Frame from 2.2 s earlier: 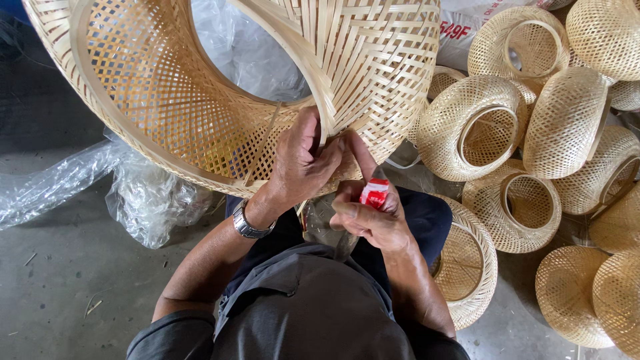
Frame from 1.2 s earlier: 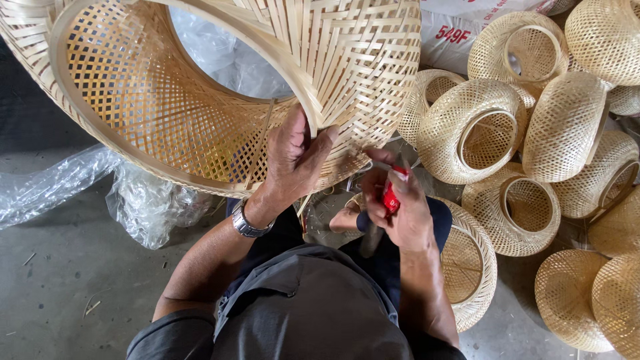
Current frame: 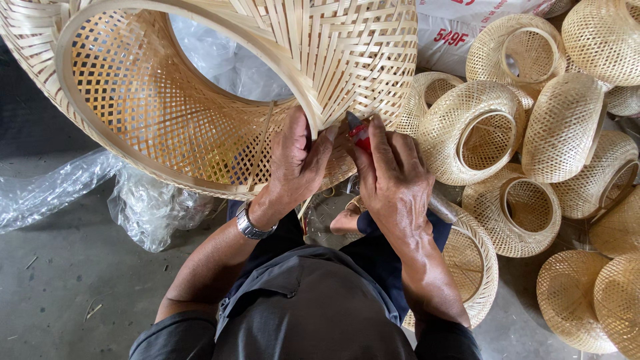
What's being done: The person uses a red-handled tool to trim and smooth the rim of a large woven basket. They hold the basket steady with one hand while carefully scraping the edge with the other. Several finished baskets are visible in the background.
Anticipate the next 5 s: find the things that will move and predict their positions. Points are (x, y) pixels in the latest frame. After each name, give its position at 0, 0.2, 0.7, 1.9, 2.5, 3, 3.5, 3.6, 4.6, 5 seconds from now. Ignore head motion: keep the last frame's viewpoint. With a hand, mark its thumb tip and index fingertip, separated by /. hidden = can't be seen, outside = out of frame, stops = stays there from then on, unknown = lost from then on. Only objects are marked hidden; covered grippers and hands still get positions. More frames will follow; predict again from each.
large woven bamboo basket: (212, 76) (212, 77) (215, 76) (214, 72) (230, 78) (207, 63) (219, 66) (218, 66) (246, 67) (233, 69)
knife with red and white wrap: (364, 140) (362, 136) (351, 138) (407, 152) (424, 136) (409, 145) (404, 157) (406, 155) (395, 156) (390, 156)
left hand: (331, 129)/(327, 105) (332, 128)/(326, 104) (327, 131)/(329, 106) (335, 130)/(331, 105) (232, 35)/outside (298, 39)/(306, 20) (308, 65)/(315, 38) (307, 67)/(314, 38) (342, 123)/(337, 70) (344, 125)/(340, 82)
right hand: (354, 148)/(374, 118) (357, 148)/(373, 115) (359, 145)/(367, 122) (378, 139)/(400, 108) (382, 144)/(426, 84) (393, 133)/(407, 108) (373, 145)/(398, 109) (378, 141)/(408, 105) (417, 137)/(428, 120) (388, 158)/(399, 132)

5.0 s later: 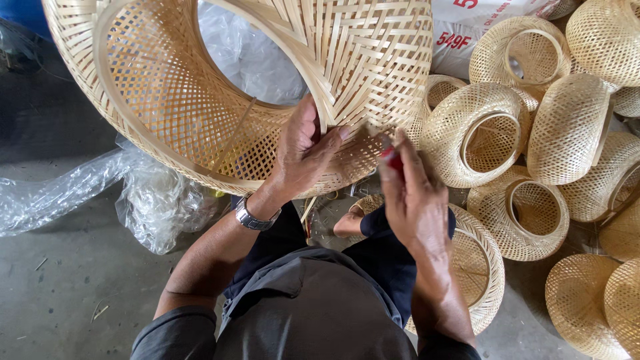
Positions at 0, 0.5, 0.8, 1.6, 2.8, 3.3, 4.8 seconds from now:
large woven bamboo basket: (240, 75) (230, 79) (227, 79) (220, 79) (221, 77) (219, 79) (214, 78)
knife with red and white wrap: (393, 159) (368, 146) (366, 151) (363, 148) (370, 137) (369, 134) (363, 135)
left hand: (347, 128)/(344, 87) (347, 133)/(346, 93) (346, 135)/(346, 101) (346, 134)/(342, 99) (336, 129)/(335, 103) (334, 129)/(333, 101) (336, 126)/(331, 98)
right hand: (391, 161)/(402, 135) (365, 159)/(381, 128) (366, 162)/(382, 130) (359, 164)/(377, 134) (365, 149)/(383, 118) (363, 148)/(384, 116) (360, 146)/(374, 121)

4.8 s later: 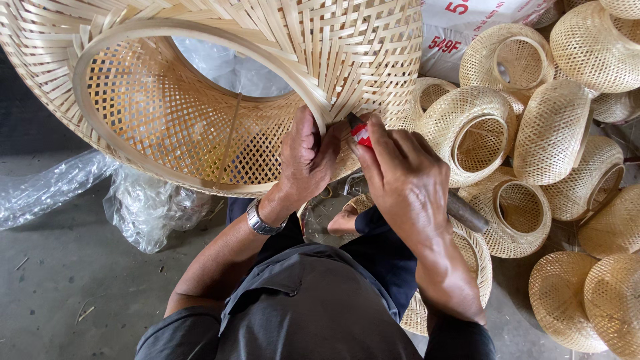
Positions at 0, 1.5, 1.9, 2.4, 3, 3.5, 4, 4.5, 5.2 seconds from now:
large woven bamboo basket: (212, 76) (203, 76) (198, 77) (213, 78) (215, 80) (222, 80) (238, 86) (238, 89) (225, 84)
knife with red and white wrap: (362, 135) (358, 146) (376, 136) (412, 130) (373, 155) (362, 149) (367, 134) (359, 132) (455, 128)
left hand: (335, 126)/(330, 97) (317, 116)/(318, 100) (313, 113)/(313, 103) (319, 122)/(315, 103) (325, 126)/(317, 98) (327, 135)/(323, 101) (335, 132)/(331, 109) (332, 131)/(330, 105) (318, 131)/(314, 107)
right hand: (359, 146)/(373, 121) (355, 154)/(365, 117) (356, 140)/(375, 101) (363, 131)/(405, 78) (365, 155)/(353, 112) (358, 161)/(340, 108) (359, 137)/(349, 118) (347, 142)/(342, 115) (416, 112)/(445, 81)

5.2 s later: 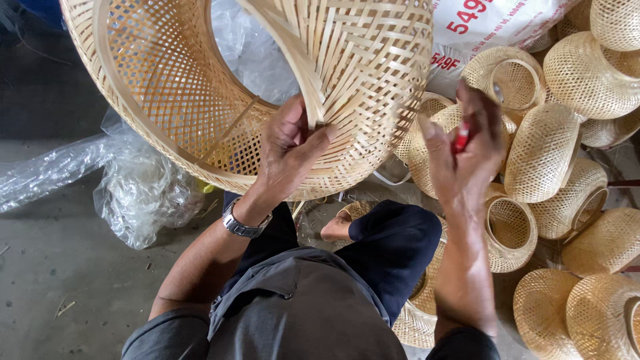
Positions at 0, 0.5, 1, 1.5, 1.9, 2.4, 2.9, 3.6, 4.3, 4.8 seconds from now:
large woven bamboo basket: (248, 75) (252, 77) (251, 74) (252, 76) (254, 77) (252, 75) (256, 74) (275, 71) stops
knife with red and white wrap: (461, 138) (432, 141) (420, 163) (378, 150) (375, 152) (392, 157) (388, 161) (398, 159) (408, 158) (404, 154)
left hand: (333, 129)/(331, 105) (330, 118)/(331, 115) (348, 126)/(343, 93) (349, 130)/(347, 102) (346, 128)/(347, 103) (341, 126)/(340, 91) (352, 132)/(350, 107) (371, 138)/(372, 124) (371, 145)/(376, 123) (364, 151)/(374, 129)
right hand: (426, 119)/(453, 93) (387, 136)/(426, 89) (387, 149)/(391, 122) (375, 159)/(354, 118) (375, 159)/(353, 119) (367, 139)/(372, 107) (381, 154)/(375, 115) (438, 173)/(443, 148) (400, 168)/(430, 140) (395, 165)/(420, 139)

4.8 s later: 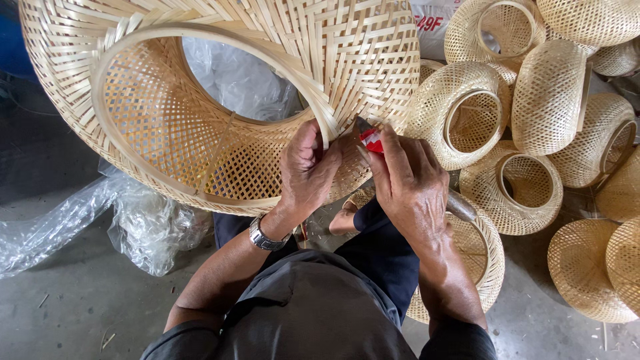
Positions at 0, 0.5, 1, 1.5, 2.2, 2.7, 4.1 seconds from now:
right hand: (368, 154)/(385, 123) (366, 157)/(387, 128) (370, 163)/(391, 134) (371, 165)/(392, 139) (365, 161)/(377, 136) (365, 163)/(380, 135) (362, 161)/(374, 133)

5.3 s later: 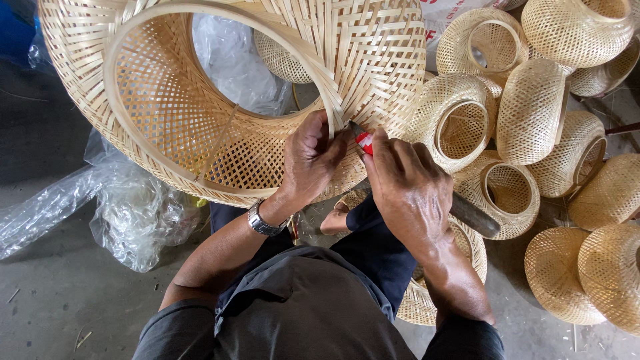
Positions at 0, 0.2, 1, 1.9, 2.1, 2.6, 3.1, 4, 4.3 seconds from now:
large woven bamboo basket: (232, 82) (230, 82) (233, 83) (214, 79) (212, 78) (212, 77) (219, 83) stops
knife with red and white wrap: (365, 142) (364, 141) (363, 141) (356, 128) (352, 127) (346, 129) (360, 153) (347, 138) (347, 140)
left hand: (347, 130)/(345, 116) (346, 130)/(345, 115) (344, 131)/(345, 114) (338, 115)/(336, 101) (336, 118)/(333, 101) (325, 119)/(326, 108) (319, 125)/(316, 120) (323, 132)/(322, 121) (323, 128)/(322, 116)
right hand: (365, 161)/(378, 131) (366, 158)/(378, 130) (371, 158)/(376, 130) (366, 147)/(367, 115) (356, 141)/(365, 115) (354, 144)/(360, 120) (364, 164)/(370, 139) (349, 155)/(357, 125) (351, 157)/(360, 127)

